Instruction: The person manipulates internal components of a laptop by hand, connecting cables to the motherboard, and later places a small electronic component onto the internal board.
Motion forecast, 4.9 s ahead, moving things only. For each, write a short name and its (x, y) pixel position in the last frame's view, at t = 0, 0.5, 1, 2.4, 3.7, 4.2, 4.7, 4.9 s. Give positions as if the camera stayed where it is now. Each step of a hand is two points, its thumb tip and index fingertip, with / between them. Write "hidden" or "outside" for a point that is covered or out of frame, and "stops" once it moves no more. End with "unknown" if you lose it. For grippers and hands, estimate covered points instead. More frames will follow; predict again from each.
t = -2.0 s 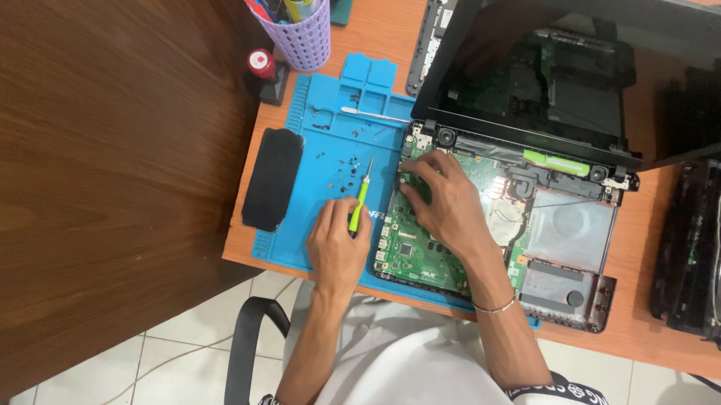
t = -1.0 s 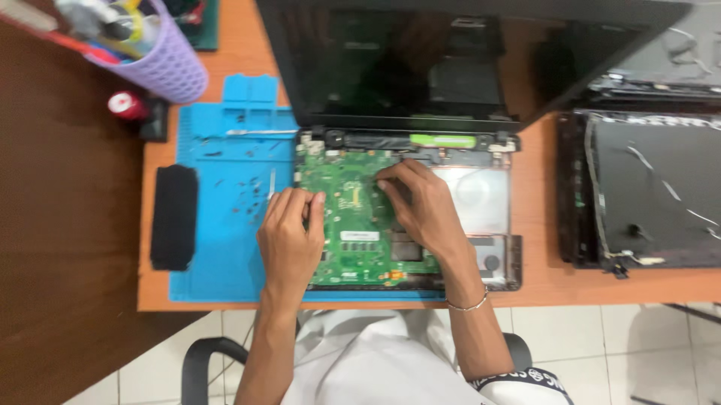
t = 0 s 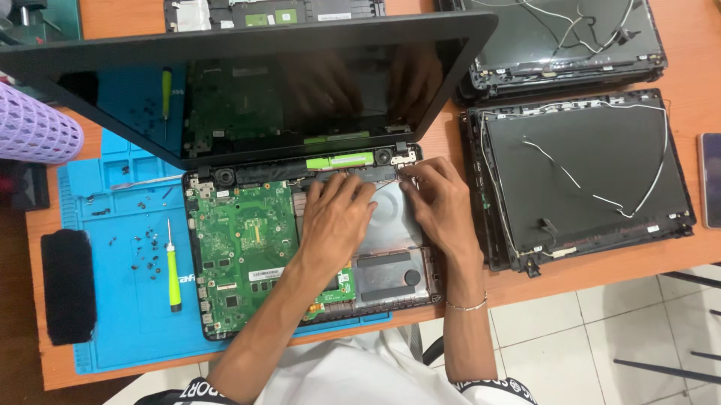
thin black wire: (385, 183) (390, 180) (396, 177) (378, 181) (358, 183) (345, 185) (339, 188) (339, 188)
left hand: (373, 208)/(371, 192) (366, 197)/(374, 184) (374, 187)/(382, 172) (350, 196)/(358, 189) (330, 194)/(340, 180) (318, 198)/(339, 179) (318, 194)/(330, 183) (318, 194)/(328, 184)
right hand: (404, 184)/(404, 170) (408, 188)/(404, 171) (415, 191)/(404, 175) (408, 202)/(388, 184) (397, 203)/(370, 185) (384, 208)/(355, 187) (378, 206)/(349, 191) (379, 205)/(349, 190)

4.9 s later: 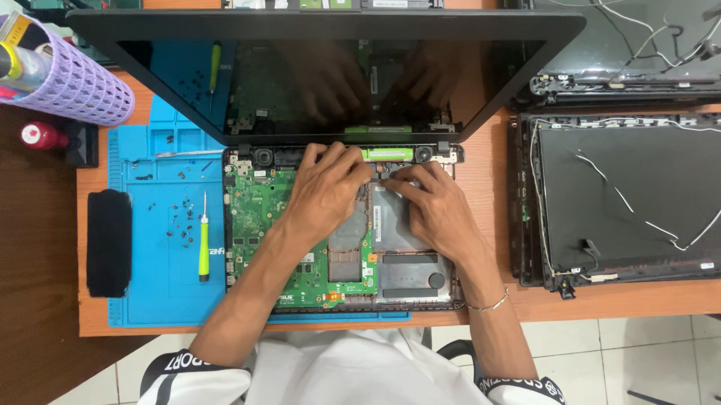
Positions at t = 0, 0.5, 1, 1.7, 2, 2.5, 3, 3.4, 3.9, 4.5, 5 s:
thin black wire: (379, 180) (378, 180) (377, 180) (373, 180) (371, 181) (369, 182) (367, 185) (367, 188) stops
left hand: (354, 183)/(366, 174) (343, 199)/(367, 187) (351, 194)/(365, 186) (343, 208)/(361, 194) (344, 211)/(359, 199) (342, 211)/(360, 197) (343, 208)/(354, 195) (342, 207)/(349, 196) (349, 207)/(355, 195) (340, 210)/(355, 198) (342, 214)/(356, 203)
right hand: (415, 202)/(387, 183) (415, 204)/(386, 182) (414, 202)/(386, 183) (413, 203)/(384, 184) (409, 204)/(378, 180) (409, 205)/(373, 182) (411, 204)/(375, 184) stops

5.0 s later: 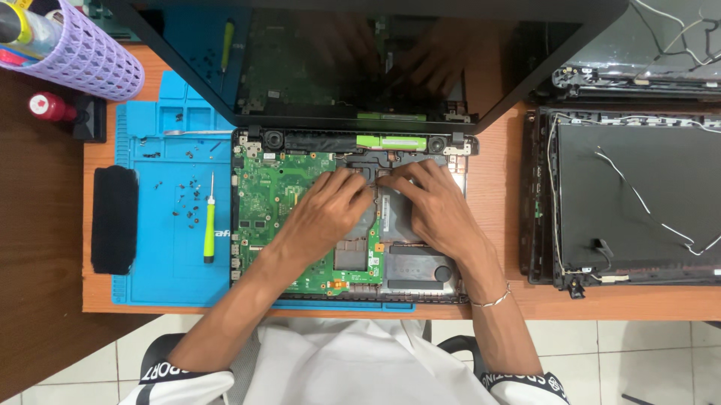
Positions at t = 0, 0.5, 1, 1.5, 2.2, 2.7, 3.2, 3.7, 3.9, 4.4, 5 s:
thin black wire: (375, 185) (375, 186) (373, 186) (373, 186) (373, 186) (372, 189) (372, 190) (362, 191) (358, 191) (353, 188) (355, 185)
left hand: (347, 205)/(362, 194) (355, 214)/(367, 192) (346, 200)/(358, 186) (356, 192)/(356, 184) (343, 197)/(352, 181) (347, 197)/(353, 184) (341, 199)/(355, 183) (336, 192)/(350, 180) (331, 193)/(350, 178) (337, 183)/(343, 175) (305, 189)/(315, 177)
right hand: (420, 204)/(385, 179) (420, 206)/(385, 181) (420, 206)/(382, 181) (420, 206)/(383, 181) (420, 201)/(388, 184) (418, 206)/(386, 187) (408, 217)/(387, 195) (401, 229)/(372, 196) (396, 231)/(366, 193) (388, 241)/(359, 195) (376, 205)/(361, 181)

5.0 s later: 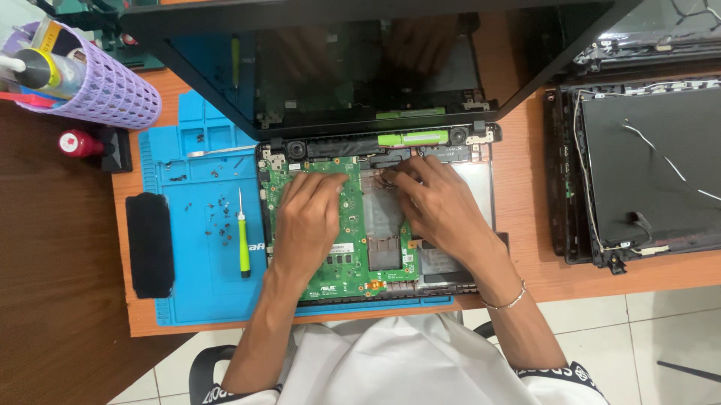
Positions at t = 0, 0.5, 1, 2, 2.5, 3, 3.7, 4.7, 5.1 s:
left hand: (334, 191)/(342, 178) (328, 205)/(331, 191) (280, 192)/(273, 171) (282, 167)/(281, 163) (286, 172)/(282, 165) (285, 168)/(284, 165) (284, 170)/(285, 167) (284, 176)/(287, 170) (287, 177)/(287, 172)
right hand: (404, 198)/(388, 177) (378, 190)/(377, 179) (339, 198)/(340, 169) (304, 173)/(306, 163) (306, 171)/(307, 160) stops

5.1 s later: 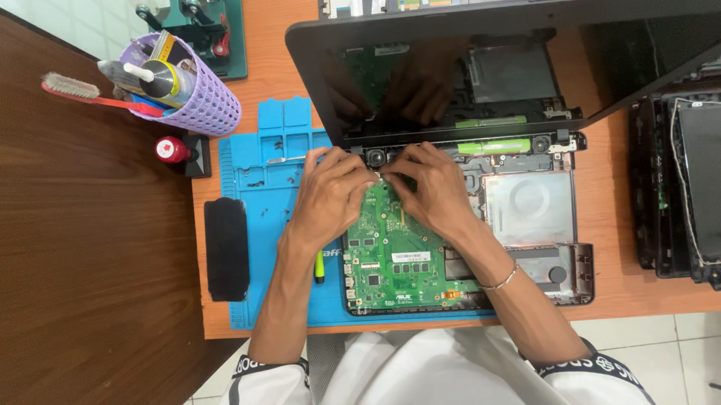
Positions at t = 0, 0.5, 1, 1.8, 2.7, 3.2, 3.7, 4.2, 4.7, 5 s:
left hand: (373, 184)/(374, 179) (371, 199)/(368, 175) (369, 180)/(369, 177) (369, 177)/(369, 174) (371, 178)/(371, 176) (369, 179)/(371, 177) (367, 179)/(371, 175) (360, 181)/(372, 174) (373, 183)/(374, 179) (363, 185)/(373, 180)

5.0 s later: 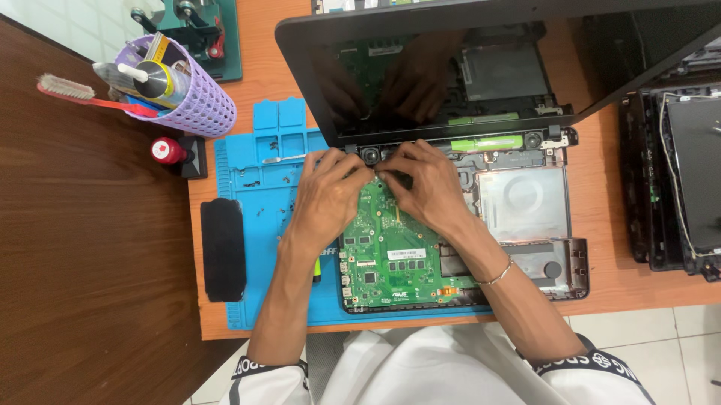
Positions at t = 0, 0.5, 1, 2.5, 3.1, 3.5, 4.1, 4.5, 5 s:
left hand: (358, 182)/(368, 177) (362, 183)/(369, 175) (366, 179)/(367, 172) (367, 196)/(365, 178) (366, 189)/(372, 183) (367, 200)/(369, 195) (368, 186)/(347, 181) (361, 187)/(358, 169) (358, 189)/(362, 181)

